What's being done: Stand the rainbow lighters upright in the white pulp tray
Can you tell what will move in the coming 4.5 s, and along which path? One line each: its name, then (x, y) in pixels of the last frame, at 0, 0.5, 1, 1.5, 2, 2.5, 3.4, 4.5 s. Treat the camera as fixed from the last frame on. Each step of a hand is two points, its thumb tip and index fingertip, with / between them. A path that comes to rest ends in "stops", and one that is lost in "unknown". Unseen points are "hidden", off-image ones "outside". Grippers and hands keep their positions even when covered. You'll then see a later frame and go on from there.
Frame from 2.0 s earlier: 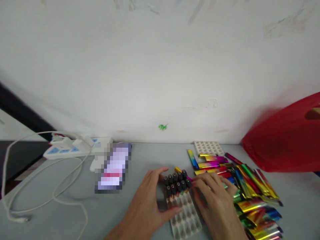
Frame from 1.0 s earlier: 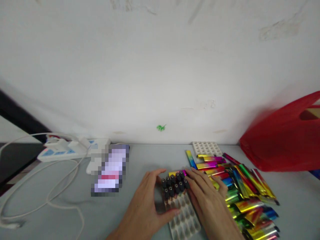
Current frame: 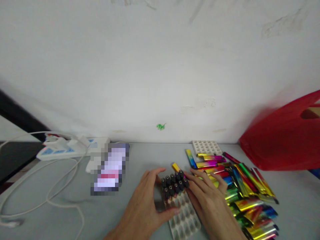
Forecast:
white pulp tray: (182, 214) (183, 215) (182, 214) (182, 214) (184, 211) stops
pink and gold lighter: (179, 171) (181, 174) (182, 178) (191, 180) (213, 194) (212, 192) (214, 191) (188, 190)
left hand: (170, 206)/(166, 172) (174, 212)/(170, 174) (179, 235)/(173, 173) outside/(172, 174) unknown
right hand: (191, 183)/(180, 180) (195, 182)/(185, 184) (194, 184)/(186, 178) (198, 180)/(195, 177) (211, 173)/(200, 197) (214, 173)/(212, 206) (214, 177)/(218, 206) (190, 193)/(182, 186)

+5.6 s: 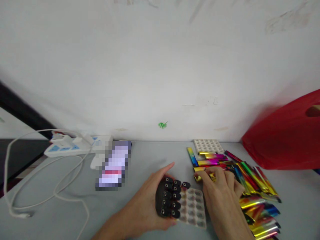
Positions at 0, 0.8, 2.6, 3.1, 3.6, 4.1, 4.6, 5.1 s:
blue and gold lighter: (202, 177) (201, 178) (211, 168) (214, 178) (219, 183) stops
right hand: (207, 179)/(197, 175) (197, 177)/(195, 176) (211, 174)/(210, 173) (215, 171)/(207, 171) (227, 164)/(223, 197) (225, 172)/(226, 200) (224, 172)/(225, 197) (221, 175)/(224, 198)

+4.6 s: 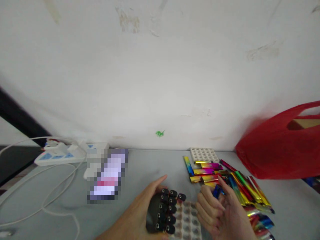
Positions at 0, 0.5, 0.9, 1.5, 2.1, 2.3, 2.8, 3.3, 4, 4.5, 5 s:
blue and gold lighter: (216, 193) (215, 193) (205, 191) (188, 211) (182, 202) (182, 199) stops
red and gold lighter: (201, 179) (201, 179) (201, 179) (201, 179) (201, 179) (201, 179) (199, 182) (195, 185) (196, 187) (201, 180) (208, 190)
left hand: outside/(166, 177) outside/(165, 180) (163, 236)/(165, 179) (167, 238)/(166, 180) (166, 237)/(166, 180) (164, 238)/(166, 180) (163, 238)/(166, 180) (164, 237)/(166, 180) (165, 237)/(165, 179) (166, 236)/(165, 179) (166, 233)/(165, 179)
right hand: (218, 181)/(221, 208) (216, 185)/(220, 209) (205, 183)/(197, 187) (190, 213)/(183, 207) (189, 211)/(182, 200) (197, 200)/(191, 192) (202, 187)/(194, 180) (199, 188)/(190, 184) (199, 185)/(193, 184) (207, 175)/(209, 189) (210, 182)/(200, 188)

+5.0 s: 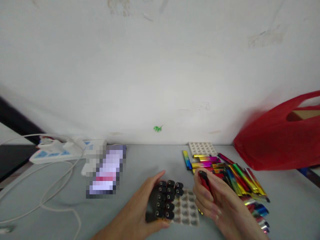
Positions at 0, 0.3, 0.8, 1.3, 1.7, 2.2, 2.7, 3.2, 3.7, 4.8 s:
red and gold lighter: (206, 183) (201, 185) (210, 190) (210, 188) (211, 187) (197, 192) (180, 199) (179, 196) stops
right hand: (208, 175)/(198, 181) (204, 175)/(191, 184) (207, 176)/(214, 207) (208, 177)/(215, 202) (208, 177)/(215, 202) (198, 188)/(193, 195) (182, 207)/(175, 196) (186, 200)/(181, 194) (184, 204)/(179, 200) (191, 187)/(179, 168)

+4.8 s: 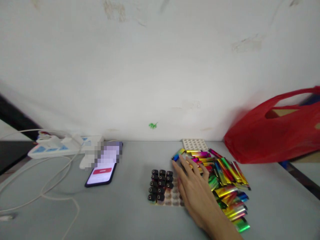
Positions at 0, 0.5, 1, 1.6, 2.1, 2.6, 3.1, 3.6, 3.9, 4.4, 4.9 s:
blue and gold lighter: (178, 155) (176, 156) (171, 157) (184, 159) (190, 165) (194, 174) (193, 171) (193, 176) (192, 178) (178, 187) (170, 190)
right hand: (182, 179)/(172, 162) (184, 172)/(173, 157) (174, 158)/(170, 158) (187, 155)/(183, 151) (193, 158)/(180, 167) (193, 162)/(197, 186) (194, 159)/(191, 179) (193, 163)/(195, 188) (192, 166)/(193, 190) (174, 182)/(171, 185) (169, 196)/(164, 187)

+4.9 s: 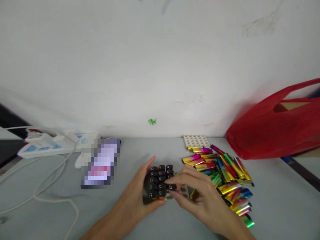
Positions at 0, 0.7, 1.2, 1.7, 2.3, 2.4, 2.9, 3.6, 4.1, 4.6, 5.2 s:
red and gold lighter: (195, 162) (195, 162) (195, 162) (192, 163) (188, 168) (186, 167) (194, 166) (193, 168) (196, 172) (199, 174) (197, 170)
right hand: (171, 196)/(165, 187) (176, 191)/(173, 188) (191, 164)/(191, 159) (187, 166)/(197, 159) (183, 175)/(184, 161) (181, 177)/(183, 162) (186, 162)/(187, 157) (194, 157)/(180, 165) (197, 158)/(198, 187) (198, 160)/(204, 188) (199, 158)/(200, 182)

